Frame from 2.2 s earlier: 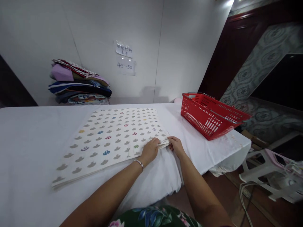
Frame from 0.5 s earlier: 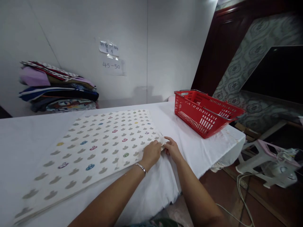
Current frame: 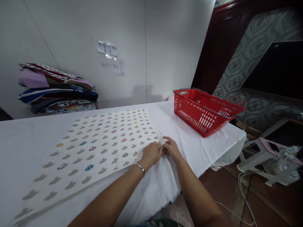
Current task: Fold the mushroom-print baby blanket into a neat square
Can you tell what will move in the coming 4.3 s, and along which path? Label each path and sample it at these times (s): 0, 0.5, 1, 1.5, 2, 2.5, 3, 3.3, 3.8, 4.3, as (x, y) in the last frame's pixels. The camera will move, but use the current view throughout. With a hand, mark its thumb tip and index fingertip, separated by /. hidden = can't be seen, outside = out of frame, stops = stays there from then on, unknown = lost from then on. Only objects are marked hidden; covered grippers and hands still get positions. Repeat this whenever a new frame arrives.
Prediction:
left hand: (160, 148)/(161, 150) (160, 146)/(160, 152) (159, 145)/(159, 149) (160, 147)/(159, 150) (161, 146)/(160, 148) (161, 146)/(161, 148) (158, 152)/(160, 150) (148, 154)/(149, 157) (144, 155)/(150, 156) (151, 154)/(151, 157)

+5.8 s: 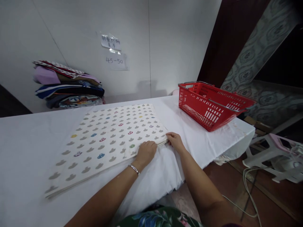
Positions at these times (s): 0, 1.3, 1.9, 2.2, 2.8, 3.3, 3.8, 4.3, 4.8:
left hand: (155, 147)/(156, 148) (155, 149)/(158, 149) (156, 149)/(160, 143) (158, 149)/(160, 148) (157, 148)/(158, 146) (141, 153)/(145, 151) (133, 152)/(138, 152) (140, 153)/(142, 155) (140, 156)/(143, 157)
right hand: (168, 136)/(165, 135) (167, 137)/(165, 135) (168, 137)/(166, 136) (168, 138)/(166, 137) (163, 149)/(158, 147) (160, 147)/(159, 147) stops

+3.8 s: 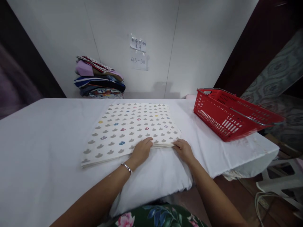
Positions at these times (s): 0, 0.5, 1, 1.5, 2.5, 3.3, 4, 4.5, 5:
left hand: (149, 145)/(153, 146) (155, 147)/(156, 149) (155, 150)/(157, 151) (158, 152)/(158, 152) (163, 150)/(164, 151) (161, 146)/(161, 148) (159, 147)/(160, 150) (160, 152)/(161, 152) (161, 153)/(163, 154)

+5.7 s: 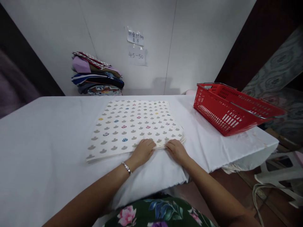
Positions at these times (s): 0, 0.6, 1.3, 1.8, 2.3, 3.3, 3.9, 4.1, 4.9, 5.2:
left hand: (153, 149)/(156, 148) (143, 144)/(146, 144) (145, 151)/(146, 150) (145, 148)/(147, 147) (147, 148)/(147, 149) (144, 147)/(152, 146) (147, 146)/(150, 146) (148, 148)/(150, 148) (152, 149)/(150, 149) (152, 148)/(152, 149)

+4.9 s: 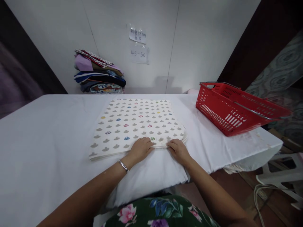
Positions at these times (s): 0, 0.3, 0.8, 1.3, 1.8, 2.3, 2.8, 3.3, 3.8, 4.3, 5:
left hand: (153, 148)/(152, 148) (153, 147)/(153, 147) (156, 145)/(155, 147) (157, 147)/(157, 149) (154, 146)/(158, 145) (149, 147)/(152, 148) (147, 147)/(150, 149) (147, 144)/(151, 146) (148, 148)/(152, 148) (149, 146)/(151, 147) (148, 149)/(153, 149)

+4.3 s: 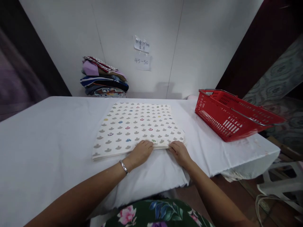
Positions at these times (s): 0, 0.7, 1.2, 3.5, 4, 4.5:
right hand: (170, 147)/(168, 147) (170, 150)/(167, 150) (169, 152)/(166, 151) (146, 109)/(149, 106) (157, 109)/(160, 106) (156, 129)/(155, 125)

